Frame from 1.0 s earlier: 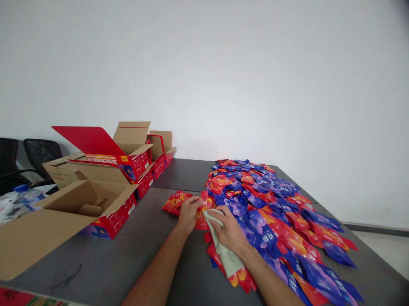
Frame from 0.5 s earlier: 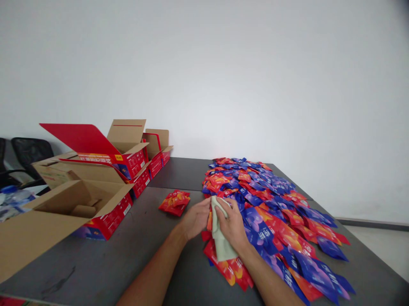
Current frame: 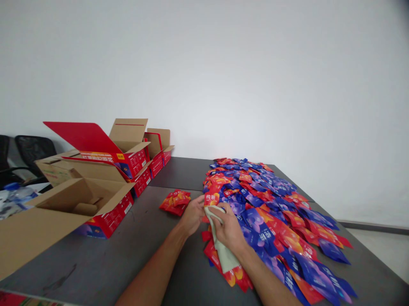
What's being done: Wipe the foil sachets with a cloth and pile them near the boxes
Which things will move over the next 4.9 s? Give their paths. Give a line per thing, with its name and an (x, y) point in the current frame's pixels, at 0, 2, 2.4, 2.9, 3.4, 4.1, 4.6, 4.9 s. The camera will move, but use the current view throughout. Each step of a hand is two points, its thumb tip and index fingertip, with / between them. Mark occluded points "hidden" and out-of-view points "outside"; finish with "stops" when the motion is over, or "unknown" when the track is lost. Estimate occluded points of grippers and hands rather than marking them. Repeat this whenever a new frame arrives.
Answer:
pale green cloth: (222, 247) (221, 238) (224, 240) (225, 239) (224, 243) stops
red foil sachet: (211, 206) hidden (211, 201) (216, 210) (214, 207) (197, 201) (184, 198) (178, 197)
small stack of red sachets: (175, 202) (175, 202) (175, 202) (175, 202) (175, 202) (174, 201) (164, 200) (158, 201)
right hand: (214, 215)/(207, 208) (212, 215)/(213, 201) (219, 212)/(213, 202) (224, 210)/(217, 200) (219, 212)/(211, 204) stops

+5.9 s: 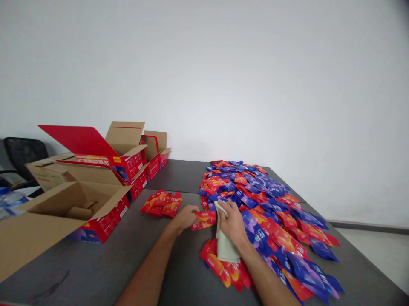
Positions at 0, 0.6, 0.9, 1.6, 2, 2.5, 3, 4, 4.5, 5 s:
pale green cloth: (224, 241) (221, 239) (219, 244) (218, 243) (221, 240) (221, 252) (217, 243) (220, 249) (225, 243) (225, 243)
red foil sachet: (204, 220) (207, 210) (207, 212) (209, 215) (210, 216) (205, 204) (205, 215) (209, 205) (185, 201) (183, 206)
left hand: (196, 222)/(199, 219) (209, 219)/(210, 200) (214, 214)/(215, 199) (214, 220)/(215, 198) (213, 225)/(217, 199) (206, 208)/(202, 192) (210, 208)/(208, 200) (208, 206)/(211, 198) (193, 204)/(191, 200) (207, 209)/(206, 214)
right hand: (222, 209)/(217, 202) (219, 209)/(214, 200) (213, 213)/(208, 205) (215, 214)/(209, 205) (218, 211)/(213, 202) (212, 218)/(204, 212) (210, 215)/(204, 208) (213, 215)/(207, 209) (220, 211)/(216, 205) (219, 211)/(216, 205)

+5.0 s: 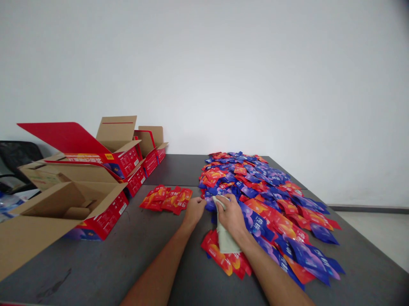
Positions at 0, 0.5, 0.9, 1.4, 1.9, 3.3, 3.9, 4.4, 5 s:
pale green cloth: (226, 234) (223, 238) (225, 229) (223, 244) (219, 235) (225, 241) (227, 235) (226, 235) (222, 230)
blue foil sachet: (210, 204) (203, 200) (211, 210) (208, 197) (204, 195) (208, 193) (179, 198) stops
left hand: (206, 201)/(206, 207) (203, 208)/(205, 190) (212, 220)/(218, 193) (206, 214)/(211, 188) (205, 197)/(201, 186) (202, 203)/(206, 186) (198, 203)/(200, 196) (209, 203)/(207, 193) (216, 212)/(217, 193)
right hand: (219, 202)/(215, 197) (212, 207)/(206, 201) (220, 199)/(216, 192) (208, 212)/(200, 205) (213, 203)/(209, 197) (213, 208)/(207, 202) (220, 204)/(216, 199) (219, 204)/(215, 198) (218, 200)/(214, 194)

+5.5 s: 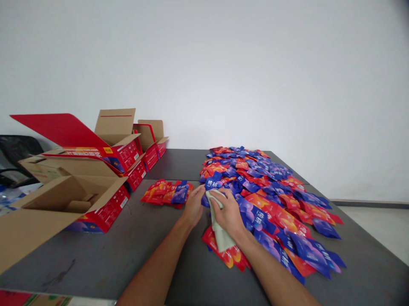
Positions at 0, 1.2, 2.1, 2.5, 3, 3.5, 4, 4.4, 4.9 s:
pale green cloth: (221, 231) (225, 231) (221, 226) (220, 223) (221, 230) (223, 231) stops
blue foil sachet: (212, 189) (212, 188) (212, 190) (211, 187) (211, 190) (212, 189) (182, 186) (178, 192) (178, 192)
left hand: (206, 188)/(211, 187) (210, 205)/(212, 182) (211, 192)/(209, 184) (208, 190)/(213, 187) (208, 206)/(213, 184) (209, 192)/(211, 183) (188, 191)/(187, 185) (211, 202)/(211, 191) (212, 194)/(206, 189)
right hand: (214, 198)/(209, 192) (216, 201)/(209, 193) (218, 195)/(215, 188) (219, 194)/(217, 187) (216, 199)/(211, 192) (216, 199)/(211, 193) stops

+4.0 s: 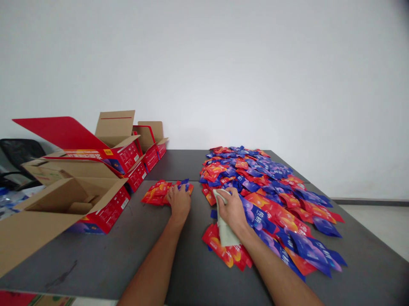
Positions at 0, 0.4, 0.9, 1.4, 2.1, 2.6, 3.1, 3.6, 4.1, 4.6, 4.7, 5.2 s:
pale green cloth: (226, 228) (226, 228) (225, 230) (224, 230) (221, 233) (223, 233) (224, 222) (221, 224) (219, 223) (218, 223) (219, 225) (225, 219)
red foil sachet: (208, 195) (211, 196) (209, 195) (206, 197) (204, 185) (213, 191) (213, 204) (207, 191) (204, 191) (210, 186) (210, 187) (212, 195)
left hand: (187, 191)/(187, 185) (211, 202)/(211, 191) (211, 194)/(206, 190) (210, 195)/(207, 199) (207, 192)/(206, 179) (215, 207)/(214, 183) (214, 211)/(218, 186) (209, 194)/(206, 181) (203, 190)/(198, 185) (211, 205)/(213, 184) (210, 207)/(209, 180) (212, 206)/(211, 181)
right hand: (220, 196)/(215, 191) (221, 198)/(216, 192) (218, 199)/(213, 193) (218, 198)/(214, 192) (210, 204)/(203, 199) (213, 201)/(206, 195) (220, 195)/(215, 187) (219, 195)/(214, 187) (219, 193)/(217, 186) (213, 200)/(210, 190) (210, 203)/(209, 191) (222, 197)/(213, 188)

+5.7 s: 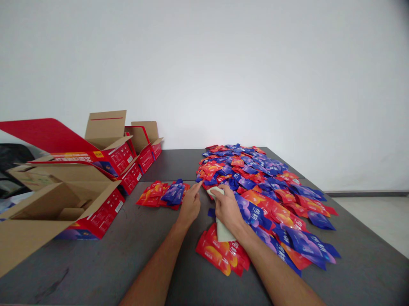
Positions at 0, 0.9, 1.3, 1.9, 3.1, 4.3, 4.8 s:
pale green cloth: (222, 224) (224, 225) (224, 225) (223, 225) (220, 223) (222, 217) (218, 233)
red foil sachet: (189, 190) (174, 195) stops
red foil sachet: hidden (211, 195) (202, 192) (201, 191) hidden (209, 199) (207, 188)
left hand: (198, 194)/(204, 181) (210, 201)/(215, 194) (196, 197)/(199, 193) (207, 197)/(203, 188) unknown
right hand: (218, 198)/(209, 191) (222, 200)/(214, 193) (221, 198)/(214, 192) (220, 199)/(212, 193) (216, 196)/(208, 190) (220, 192)/(213, 184) (208, 203)/(199, 198)

